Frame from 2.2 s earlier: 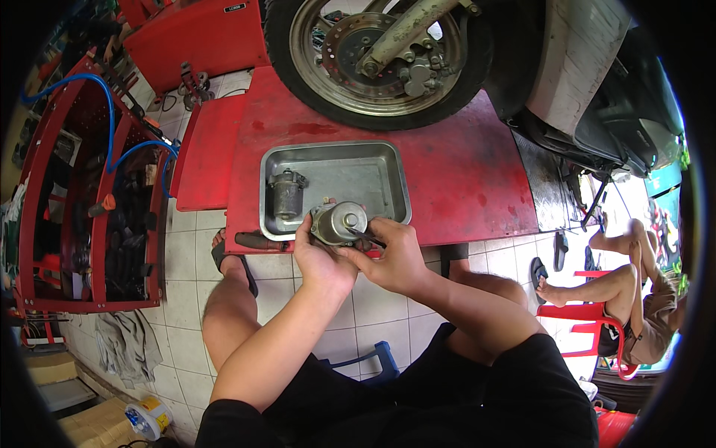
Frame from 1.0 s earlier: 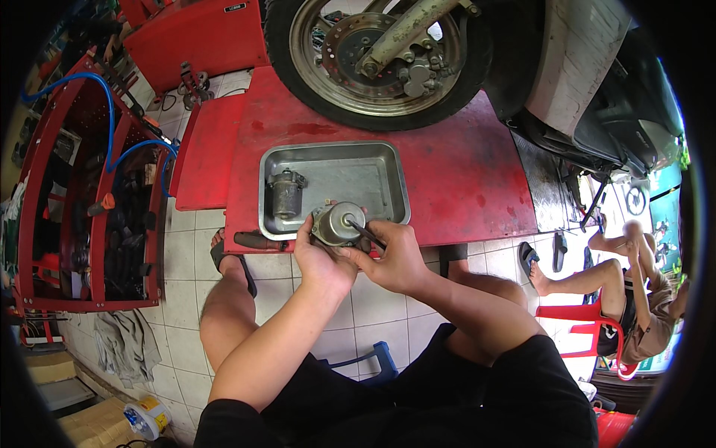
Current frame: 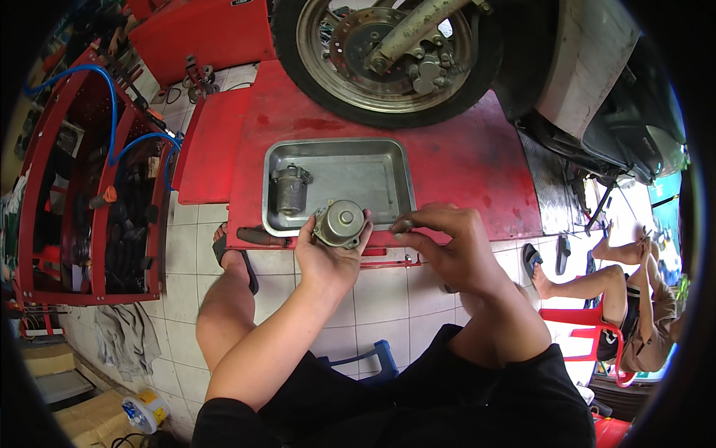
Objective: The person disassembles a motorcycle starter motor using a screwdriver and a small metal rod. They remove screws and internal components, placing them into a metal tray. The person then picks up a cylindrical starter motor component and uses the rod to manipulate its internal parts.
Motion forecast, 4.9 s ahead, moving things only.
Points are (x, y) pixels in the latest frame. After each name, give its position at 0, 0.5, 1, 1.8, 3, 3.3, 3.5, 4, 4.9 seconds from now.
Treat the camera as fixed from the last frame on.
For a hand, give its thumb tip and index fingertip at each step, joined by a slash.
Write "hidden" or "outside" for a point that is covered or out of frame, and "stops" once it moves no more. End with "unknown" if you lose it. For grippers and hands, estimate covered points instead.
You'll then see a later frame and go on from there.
cylindrical metal starter motor: (340, 223) (344, 228) (348, 229) (354, 235) (355, 237) stops
long dark screwdriver rod: (403, 226) (435, 227) (425, 234) (419, 236) (418, 243) (417, 239) (419, 241) (419, 248) (420, 249)
left hand: (314, 217)/(340, 202) (319, 222)/(349, 209) (321, 222)/(347, 209) (326, 225)/(347, 215) (327, 228)/(351, 217) stops
right hand: (409, 232)/(405, 220) (437, 232)/(424, 226) (427, 239)/(412, 231) (397, 249)/(404, 228) (403, 260)/(402, 231) (398, 254)/(399, 217) (407, 256)/(403, 215) (393, 260)/(395, 211) (398, 264)/(394, 233)

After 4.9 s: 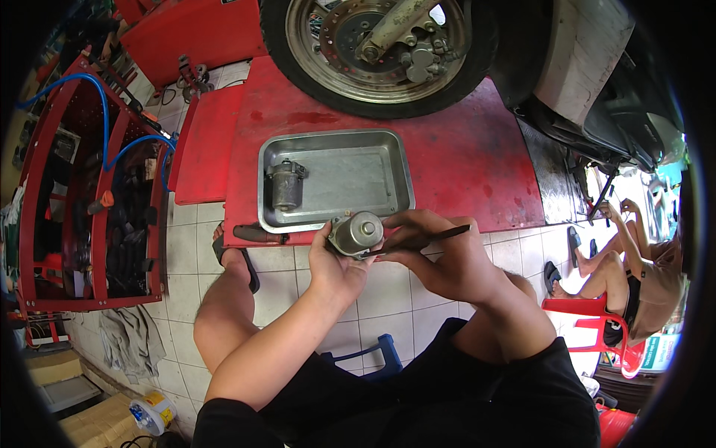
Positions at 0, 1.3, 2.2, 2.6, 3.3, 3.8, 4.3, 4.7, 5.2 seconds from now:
cylindrical metal starter motor: (357, 234) (358, 238) (352, 235) (353, 235) (316, 208) (338, 215) (392, 261) (391, 277) (387, 283)
long dark screwdriver rod: (418, 242) (413, 260) (415, 267) (414, 265) (407, 189) (405, 191) (423, 170) (442, 184) (431, 228)
left hand: (328, 224)/(353, 213) (330, 227)/(355, 215) (321, 223)/(348, 209) (322, 224)/(348, 211) (295, 205)/(321, 191) (302, 198)/(333, 186) (395, 269)/(387, 215) (369, 255)/(393, 228) (367, 259)/(396, 238)
right hand: (396, 259)/(391, 227) (392, 270)/(382, 259) (389, 276)/(379, 263) (388, 273)/(380, 261) (391, 195)/(397, 192) (399, 197)/(400, 194) (398, 181)/(399, 178) (408, 203)/(406, 191) (406, 269)/(400, 245)

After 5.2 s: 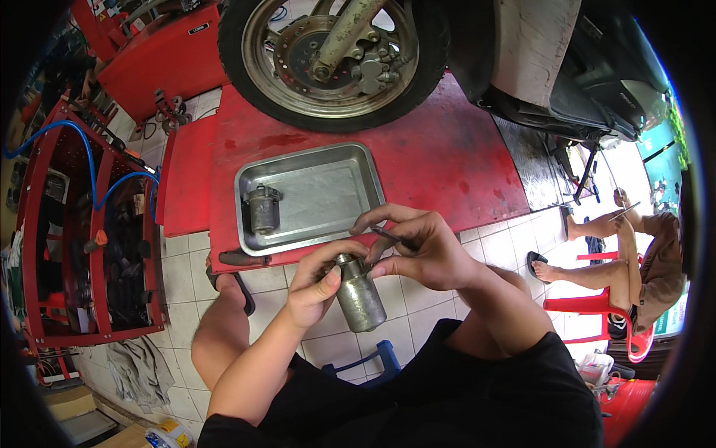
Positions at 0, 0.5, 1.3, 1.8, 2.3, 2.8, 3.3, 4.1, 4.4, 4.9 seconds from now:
cylindrical metal starter motor: (358, 295) (353, 295) (357, 299) (352, 303) (338, 300) (339, 298) (340, 300) stops
long dark screwdriver rod: (394, 237) (386, 243) (381, 263) (381, 226) (434, 195) (443, 223) (446, 229) (449, 225) (454, 232) (453, 238)
left hand: (333, 274)/(365, 250) (342, 280)/(362, 255) (340, 273)/(367, 253) (318, 244)/(362, 230) (322, 247)/(350, 260) (325, 246)/(347, 260) (328, 246)/(348, 260) (334, 253)/(354, 261) stops
right hand: (374, 280)/(365, 257) (368, 282)/(363, 265) (366, 285)/(367, 258) (373, 251)/(372, 236) (424, 201)/(409, 197) (423, 233)/(411, 235) (422, 242)/(411, 243) (429, 233)/(420, 229) (427, 242)/(419, 237) (422, 249)/(415, 247)

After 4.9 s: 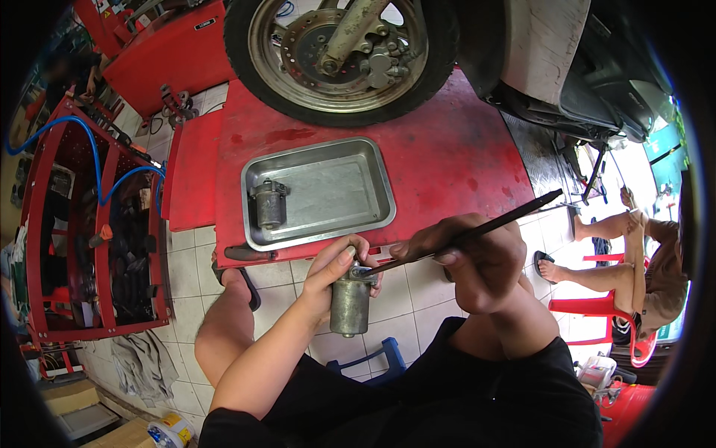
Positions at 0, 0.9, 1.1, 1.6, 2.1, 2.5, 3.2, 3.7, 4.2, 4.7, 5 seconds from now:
cylindrical metal starter motor: (350, 300) (355, 298) (355, 298) (354, 297) (354, 297) (355, 301) (350, 306) (318, 275) (333, 296) stops
long dark screwdriver rod: (463, 235) (459, 235) (454, 230) (445, 215) (453, 246) (451, 245) (440, 231) (387, 208) (383, 207) (376, 212) (370, 196)
left hand: (345, 251)/(363, 258) (349, 248)/(365, 258) (349, 250)/(366, 259) (347, 247)/(365, 256) (349, 246)/(369, 255) (351, 253)/(375, 250) (344, 258)/(367, 258) (281, 219)/(316, 232) (317, 257)/(344, 251) (324, 258)/(346, 252) (323, 251)/(347, 248)
right hand: (431, 246)/(425, 244) (417, 257)/(422, 210) (416, 255)/(417, 205) (406, 247)/(405, 202) (410, 263)/(400, 245) (405, 270)/(402, 258) (395, 260)/(389, 255) (375, 215)/(386, 209) (384, 214)/(382, 208) (377, 221)/(374, 214) (370, 214)/(372, 201)

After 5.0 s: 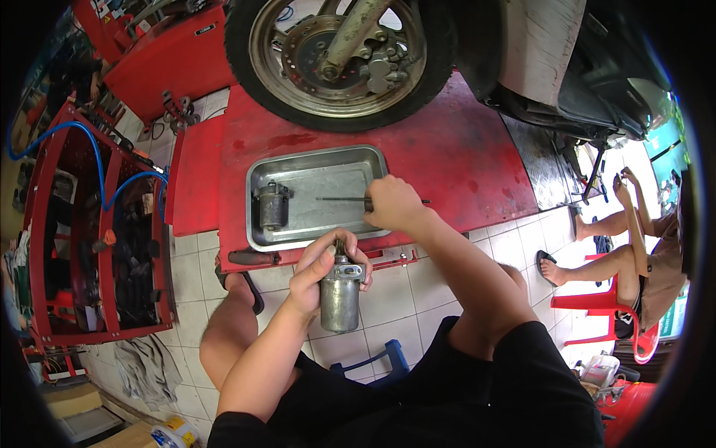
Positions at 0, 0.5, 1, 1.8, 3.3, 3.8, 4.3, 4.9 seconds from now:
long dark screwdriver rod: (373, 199) (388, 189) (396, 237) (372, 251) (371, 260) (382, 216) (441, 201) (445, 208)
left hand: (326, 255)/(350, 251) (311, 245)/(347, 249) (328, 245)/(355, 250) (330, 250)/(360, 248) (335, 256)/(364, 251) (335, 242)/(362, 252) (328, 236)/(354, 245) (338, 239)/(361, 247)
right hand: (372, 217)/(374, 204) (393, 203)/(389, 195) (386, 273)/(389, 242) (366, 282)/(372, 263) (365, 290)/(371, 257) (390, 246)/(382, 245) (447, 197)/(444, 184) (449, 206)/(447, 193)

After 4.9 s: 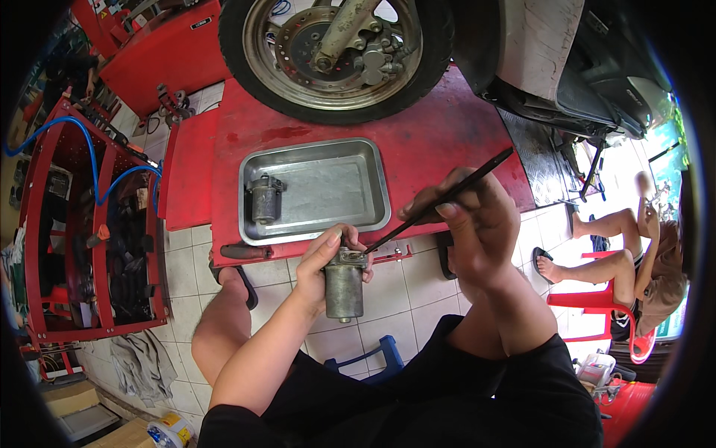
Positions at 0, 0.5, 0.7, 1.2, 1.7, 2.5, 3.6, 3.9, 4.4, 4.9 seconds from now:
cylindrical metal starter motor: (345, 284) (345, 284) (344, 285) (345, 286) (346, 286) (347, 288) (348, 285) (345, 286) (326, 278) (300, 225)
long dark screwdriver rod: (439, 202) (447, 208) (448, 213) (445, 217) (448, 218) (440, 210) (435, 201) (433, 199) (394, 195) (388, 172)
left hand: (330, 233)/(354, 242) (331, 234)/(354, 243) (331, 233)/(354, 244) (332, 234)/(355, 244) (335, 235)/(355, 246) (338, 237)/(358, 247) (336, 234)/(358, 246) (333, 234)/(354, 246) (311, 230)/(330, 241) (281, 188)/(307, 201)
right hand: (443, 199)/(441, 186) (447, 207)/(447, 191) (449, 213)/(449, 195) (443, 216)/(444, 202) (446, 216)/(445, 201) (431, 219)/(440, 191) (413, 225)/(407, 203) (405, 223)/(407, 203) (374, 220)/(379, 202) (375, 185)/(385, 166)

